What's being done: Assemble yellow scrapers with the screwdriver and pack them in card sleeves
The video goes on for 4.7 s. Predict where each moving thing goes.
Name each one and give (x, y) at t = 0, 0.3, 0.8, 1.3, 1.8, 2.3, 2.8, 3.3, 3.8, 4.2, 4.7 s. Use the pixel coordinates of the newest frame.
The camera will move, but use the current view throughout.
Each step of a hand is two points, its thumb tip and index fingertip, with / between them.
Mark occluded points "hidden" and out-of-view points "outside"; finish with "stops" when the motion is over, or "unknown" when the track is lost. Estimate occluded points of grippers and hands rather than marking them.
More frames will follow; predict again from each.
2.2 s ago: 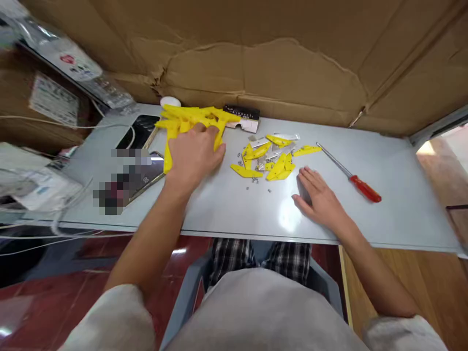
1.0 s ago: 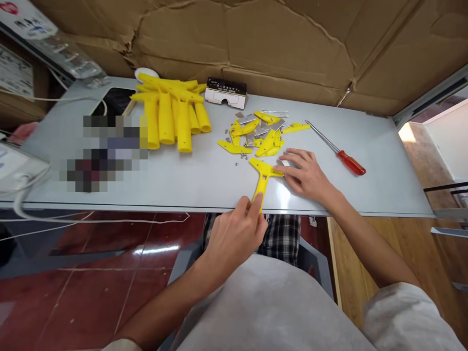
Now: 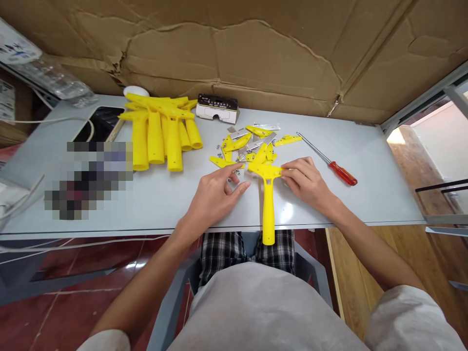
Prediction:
yellow scraper handle: (268, 198) (251, 211) (255, 224) (260, 194) (267, 192) (265, 187) stops
metal scraper blade: hidden hidden hidden hidden hidden hidden hidden hidden (272, 134) (265, 150) (266, 154)
left hand: (248, 182)/(242, 165) (251, 180)/(249, 170) (248, 194)/(244, 185) (247, 166)/(244, 163) (260, 163)/(264, 164) (244, 171)/(249, 170) (242, 176)/(248, 175) (256, 202)/(268, 193) (242, 172)/(253, 165) (243, 152)/(251, 145) (244, 162)/(251, 157)
right hand: (285, 175)/(282, 178) (271, 185)/(267, 187) (270, 197)/(266, 197) (269, 169)/(268, 171) (276, 167)/(274, 168) (287, 143)/(277, 140) (282, 134)/(278, 136) (282, 131)/(281, 136) (294, 136)/(289, 140) (281, 147)/(279, 150) (282, 150)/(280, 154)

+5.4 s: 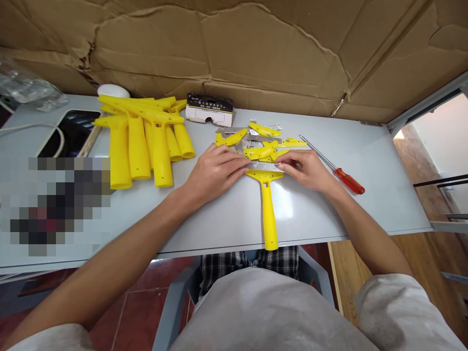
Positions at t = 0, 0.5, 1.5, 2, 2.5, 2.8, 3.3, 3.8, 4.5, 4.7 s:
yellow blade clamp plate: hidden hidden hidden hidden hidden hidden (269, 153) (269, 153) (277, 144) (280, 141)
left hand: (246, 169)/(251, 165) (248, 174)/(253, 172) (247, 175)/(251, 176) (248, 177)/(251, 176) (247, 176)/(248, 176) (247, 176)/(249, 177) (246, 176)/(250, 175) (241, 172)/(245, 168) (234, 165)/(237, 162) (234, 164)/(238, 158)
right hand: (277, 167)/(275, 166) (280, 176)/(274, 171) (281, 175)/(271, 174) (282, 175)/(272, 175) (280, 176)/(272, 175) (281, 176)/(274, 177) (281, 177)/(275, 177) (278, 156)/(273, 154) (268, 144)/(259, 147) (282, 131)/(276, 130)

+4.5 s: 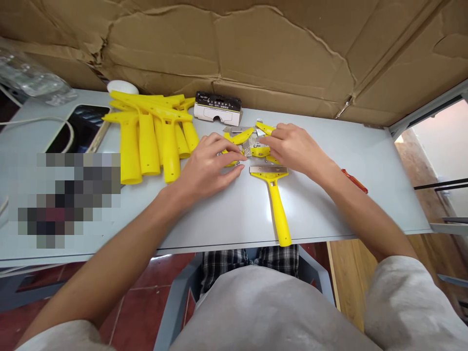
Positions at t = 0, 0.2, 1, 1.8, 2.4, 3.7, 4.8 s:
yellow blade clamp plate: (285, 144) (288, 141) (270, 166) (270, 171) (267, 169) (250, 157) (245, 155)
left hand: (242, 163)/(245, 161) (243, 162)/(247, 157) (254, 170)/(257, 161) (254, 172)/(257, 165) (256, 170)/(258, 167) (243, 158)/(241, 156) (240, 155)/(240, 155)
right hand: (275, 144)/(266, 147) (291, 132)/(285, 130) (285, 166)/(290, 160) (288, 170)/(285, 172) (279, 172)/(275, 172) (265, 150)/(264, 158) (250, 155)/(247, 154)

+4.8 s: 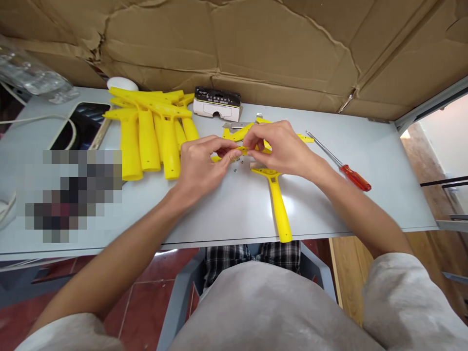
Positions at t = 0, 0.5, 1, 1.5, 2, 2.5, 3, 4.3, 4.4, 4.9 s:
left hand: (240, 150)/(240, 151) (238, 152)/(241, 153) (241, 154)/(244, 157) (239, 151)/(241, 154) (239, 146)/(240, 149) (242, 144)/(239, 148) (245, 141)/(240, 147) (233, 147)/(231, 159) (234, 147)/(232, 160) (239, 144)/(229, 154)
right hand: (250, 151)/(247, 150) (247, 150)/(241, 151) (243, 151)/(244, 157) (243, 151)/(244, 157) (239, 149)/(239, 147) (236, 147)/(238, 151) (237, 138)/(241, 148) (238, 145)/(243, 136) (238, 145)/(244, 137) (262, 142)/(258, 130)

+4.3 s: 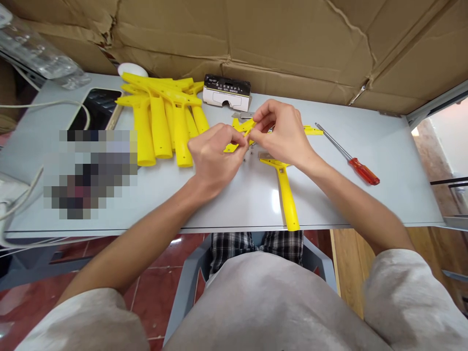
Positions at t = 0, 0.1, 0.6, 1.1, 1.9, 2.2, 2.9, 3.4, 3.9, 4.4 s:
yellow blade clamp plate: (248, 137) (248, 137) (251, 142) (276, 153) (276, 154) (278, 156) (278, 159) stops
left hand: (244, 135)/(242, 147) (245, 135)/(242, 148) (250, 132)/(239, 142) (262, 149)/(261, 153) (266, 156)/(267, 152) (264, 157)/(266, 161) (263, 161)/(267, 162) (265, 162)/(267, 158) (264, 162)/(267, 159) (260, 162)/(262, 155)
right hand: (248, 133)/(254, 124) (248, 133)/(255, 125) (271, 132)/(267, 119) (311, 145)/(302, 146) (293, 157)/(290, 159) (294, 157)/(288, 163) (291, 164)/(287, 165) stops

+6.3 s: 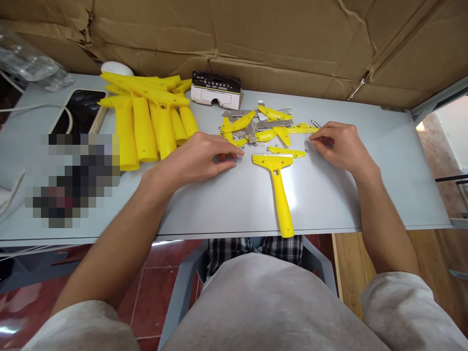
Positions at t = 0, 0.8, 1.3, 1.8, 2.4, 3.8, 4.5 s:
left hand: (234, 161)/(242, 159) (243, 158)/(247, 157) (243, 177)/(243, 164) (246, 191)/(243, 168) stops
right hand: (314, 143)/(308, 142) (309, 145)/(303, 146) (308, 168)/(307, 158) (298, 186)/(303, 163) (248, 156)/(249, 161) (266, 156)/(264, 160) (280, 154)/(264, 160)

